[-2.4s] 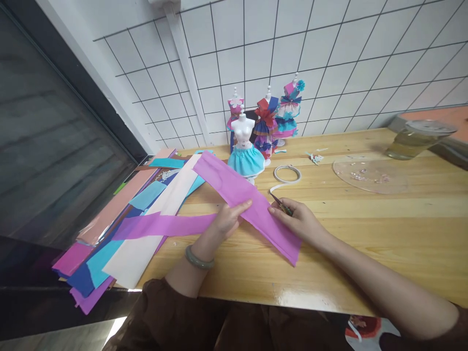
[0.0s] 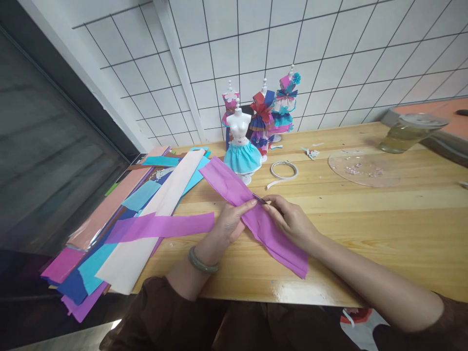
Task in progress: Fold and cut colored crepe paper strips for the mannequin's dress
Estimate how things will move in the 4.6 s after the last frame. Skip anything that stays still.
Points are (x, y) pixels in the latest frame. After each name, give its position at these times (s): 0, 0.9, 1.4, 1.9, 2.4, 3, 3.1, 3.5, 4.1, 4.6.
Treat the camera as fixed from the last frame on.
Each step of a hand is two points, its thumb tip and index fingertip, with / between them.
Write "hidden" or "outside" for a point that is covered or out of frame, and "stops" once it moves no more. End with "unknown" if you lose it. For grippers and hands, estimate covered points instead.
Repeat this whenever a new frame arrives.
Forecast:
wide folded purple crepe paper strip: (249, 206) (251, 210) (258, 218) (258, 219) (260, 222) (255, 216) (251, 212) (242, 207) (243, 203) (254, 197)
small thread snips: (261, 201) (262, 200) (263, 200) (262, 200) (263, 199) (294, 185) (296, 186) stops
left hand: (259, 201)/(257, 195) (258, 201)/(258, 194) (264, 206)/(264, 196) (264, 206)/(267, 196) (264, 206)/(266, 195) (252, 199)/(250, 194) (248, 196)/(246, 192) (240, 191)/(238, 188) (234, 190)/(230, 185) (219, 189)/(215, 183)
right hand: (266, 208)/(259, 202) (265, 208)/(261, 198) (266, 208)/(261, 199) (267, 207)/(261, 201) (267, 206)/(262, 201) (295, 190)/(297, 187) (298, 191)/(301, 188) (280, 198)/(273, 187) (273, 215)/(264, 197) (294, 199)/(284, 187)

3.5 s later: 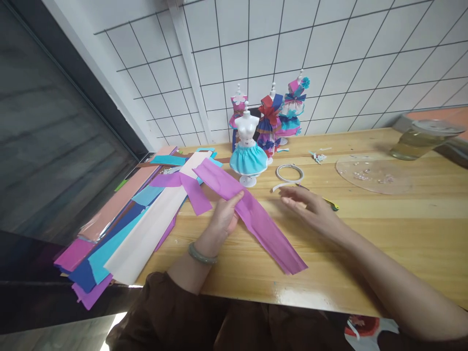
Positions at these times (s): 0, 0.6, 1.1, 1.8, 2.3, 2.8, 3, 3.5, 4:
wide folded purple crepe paper strip: (247, 207) (248, 203) (259, 198) (263, 200) (265, 202) stops
left hand: (246, 192)/(243, 189) (239, 190)/(235, 186) (224, 189)/(220, 183) (248, 204)/(251, 204) (248, 209)/(251, 205) (251, 211)/(254, 199) (257, 215)/(254, 199) (257, 220)/(252, 199) (221, 209)/(216, 189)
right hand: (285, 200)/(279, 189) (277, 217)/(269, 199) (299, 202)/(290, 190) (301, 196)/(292, 187) (280, 202)/(271, 197) (276, 213)/(270, 198) (274, 219)/(268, 199) unknown

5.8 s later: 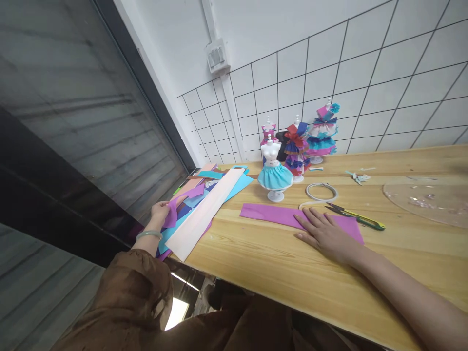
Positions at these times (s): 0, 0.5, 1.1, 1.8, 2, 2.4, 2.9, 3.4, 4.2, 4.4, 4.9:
pale pink crepe paper strip: (207, 209) (207, 209) (211, 208) (218, 214) (242, 228) (279, 237) (276, 247) (287, 246) (283, 244) stops
purple crepe paper offcut: (175, 205) (179, 205) (186, 204) stops
narrow purple crepe paper strip: (208, 225) (208, 225) (208, 225) (208, 225) (208, 225) (208, 225) (208, 225) (208, 225) (194, 216) (191, 216) (185, 210)

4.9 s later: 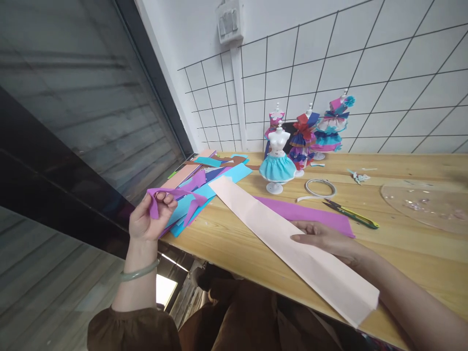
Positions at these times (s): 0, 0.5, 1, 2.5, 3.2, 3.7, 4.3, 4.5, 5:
pale pink crepe paper strip: (283, 237) (284, 237) (283, 238) (284, 237) (287, 248) (286, 269) (282, 270) (276, 255) (236, 194)
narrow purple crepe paper strip: (183, 194) (193, 185) (209, 181) (197, 199) (188, 201) stops
left hand: (152, 195)/(153, 197) (159, 179)/(163, 184) (177, 162)/(180, 161) (187, 189)/(171, 180) (242, 198)/(244, 211) unknown
right hand: (295, 240)/(277, 223) (295, 240)/(276, 221) (294, 241)/(275, 222) (295, 239)/(276, 222) (300, 258)/(274, 234) (309, 288)/(284, 280) (310, 290)/(278, 277) (311, 287)/(280, 269) (308, 225)/(300, 224)

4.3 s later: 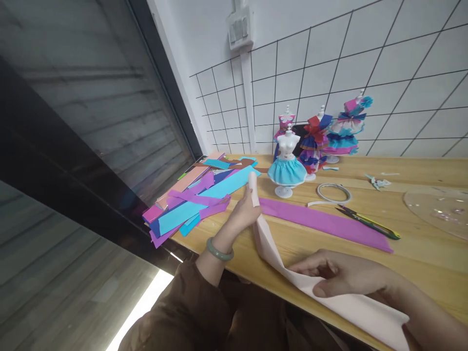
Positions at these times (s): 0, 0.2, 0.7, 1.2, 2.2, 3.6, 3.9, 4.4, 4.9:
pale pink crepe paper strip: (289, 275) (284, 259) (243, 196) (254, 217) (259, 219) (258, 218) (260, 207) stops
left hand: (257, 208)/(253, 190) (240, 197)/(228, 176) (215, 188)/(195, 177) (223, 210)/(222, 203) (254, 217)/(247, 212) (249, 210)/(243, 209) (253, 201)/(248, 201) (258, 204)/(254, 205) (251, 217)/(250, 219)
right hand: (319, 297)/(285, 282) (320, 296)/(287, 274) (318, 231)/(310, 229) (304, 245)/(309, 247) (316, 231)/(310, 228) (313, 225)/(308, 224) (327, 214)/(324, 204) (325, 218)/(321, 205) (319, 226)/(310, 220)

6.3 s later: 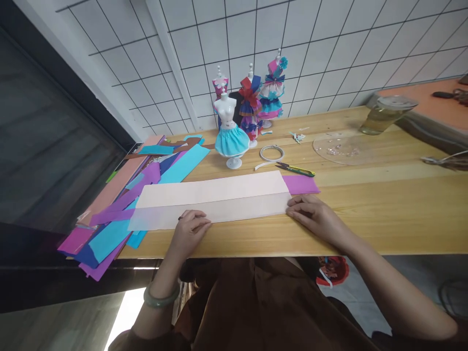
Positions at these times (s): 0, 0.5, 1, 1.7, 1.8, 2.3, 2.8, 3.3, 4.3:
right hand: (291, 213)/(288, 216) (291, 213)/(291, 216) (290, 211)/(289, 211) (289, 209)/(291, 212) (289, 210)/(291, 212) (289, 210)/(293, 213) (289, 210)/(295, 213) stops

